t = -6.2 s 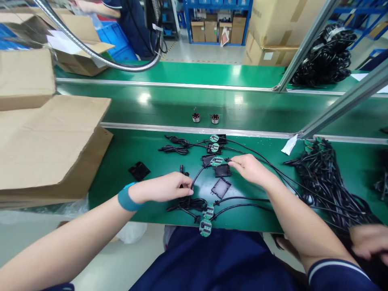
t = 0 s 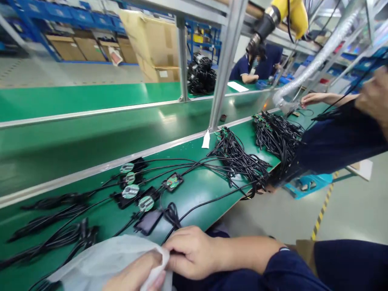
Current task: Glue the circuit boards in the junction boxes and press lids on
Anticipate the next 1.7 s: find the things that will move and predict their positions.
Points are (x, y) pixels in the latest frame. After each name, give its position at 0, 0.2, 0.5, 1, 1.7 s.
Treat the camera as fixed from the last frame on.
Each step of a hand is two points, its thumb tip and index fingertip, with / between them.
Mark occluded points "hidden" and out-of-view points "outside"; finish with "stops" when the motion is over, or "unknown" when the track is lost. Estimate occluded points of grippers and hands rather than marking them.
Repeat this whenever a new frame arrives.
white wiping cloth: (109, 263) (206, 215) (246, 186) (241, 159) (243, 159)
right hand: (159, 270)/(158, 264) (214, 211)/(215, 216) (266, 178)/(266, 180) (240, 159)/(235, 150) (249, 155)/(245, 154)

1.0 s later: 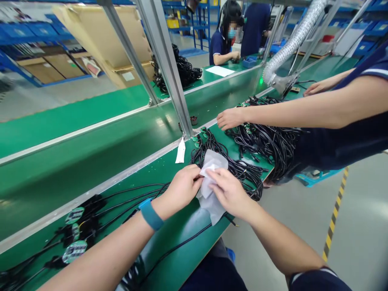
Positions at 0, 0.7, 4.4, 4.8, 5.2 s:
white wiping cloth: (212, 184) (215, 185) (184, 210) (192, 180) (217, 216)
black junction box with fitted circuit board and cables: (133, 223) (133, 222) (140, 228) (141, 224) (135, 229)
left hand: (203, 177)/(201, 184) (192, 186)/(192, 192) (188, 201)/(185, 209) (184, 191)/(187, 197) (170, 194)/(174, 197)
right hand: (213, 184)/(203, 172) (222, 176)/(217, 175) (190, 169)/(198, 187) (194, 148)/(200, 166) (202, 185)/(198, 185)

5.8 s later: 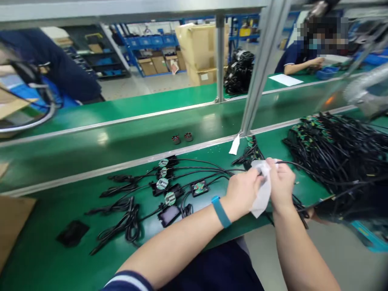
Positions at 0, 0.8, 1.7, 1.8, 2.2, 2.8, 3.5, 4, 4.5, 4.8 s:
white wiping cloth: (262, 188) (286, 207) (258, 177) (258, 176) (273, 189) (256, 182) (255, 198) (267, 196) (260, 204) (259, 202)
left hand: (260, 177)/(259, 180) (253, 175)/(256, 179) (254, 176)/(257, 179) (254, 175)/(257, 180) (251, 174)/(252, 178) (254, 181)/(257, 185) (251, 184)/(254, 186) (245, 179)/(246, 180) (233, 201)/(232, 188) (201, 200)/(196, 184)
right hand: (267, 159)/(265, 169) (274, 172)/(268, 167) (264, 175)/(261, 166) (258, 172)/(253, 167) (302, 167)/(292, 169) (268, 161)/(265, 174) (258, 168)/(257, 176) (280, 162)/(272, 172) (270, 174)/(264, 181) (273, 181)/(270, 191)

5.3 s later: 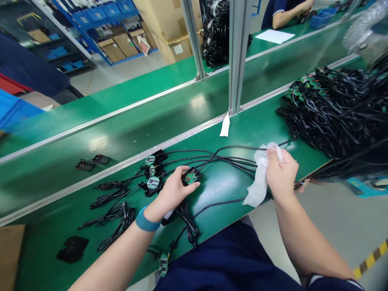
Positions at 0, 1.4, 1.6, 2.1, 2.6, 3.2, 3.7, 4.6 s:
white wiping cloth: (261, 175) (201, 209) (200, 210) (203, 204) (201, 207) (207, 202) (199, 214) (200, 216)
black junction box with fitted circuit board and cables: (192, 178) (201, 181) (203, 182) (204, 180) stops
left hand: (199, 182)/(191, 170) (204, 169)/(199, 185) (205, 170)/(201, 184) (203, 169)/(202, 182) (205, 169)/(205, 182) (203, 167)/(202, 181) (204, 169)/(205, 180) (205, 171)/(205, 180)
right hand: (270, 149)/(267, 159) (211, 185)/(210, 184) (210, 185)/(210, 189) (215, 177)/(216, 173) (211, 185)/(209, 185) (222, 179)/(222, 179) (210, 184)/(207, 186) (212, 185)/(210, 186)

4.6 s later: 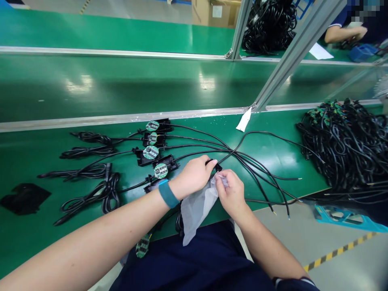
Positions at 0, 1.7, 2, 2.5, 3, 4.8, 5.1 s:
white wiping cloth: (199, 205) (213, 183) (206, 189) (204, 188) (276, 177) hidden hidden
left hand: (215, 160)/(212, 169) (217, 159)/(211, 166) (216, 158)/(211, 165) (216, 160)/(211, 165) (209, 176)/(205, 163) unknown
right hand: (219, 177)/(216, 177) (236, 167)/(233, 166) (226, 175)/(225, 174) (223, 170)/(221, 172) (308, 183)/(309, 184) (223, 168)/(214, 156) (226, 172)/(216, 161)

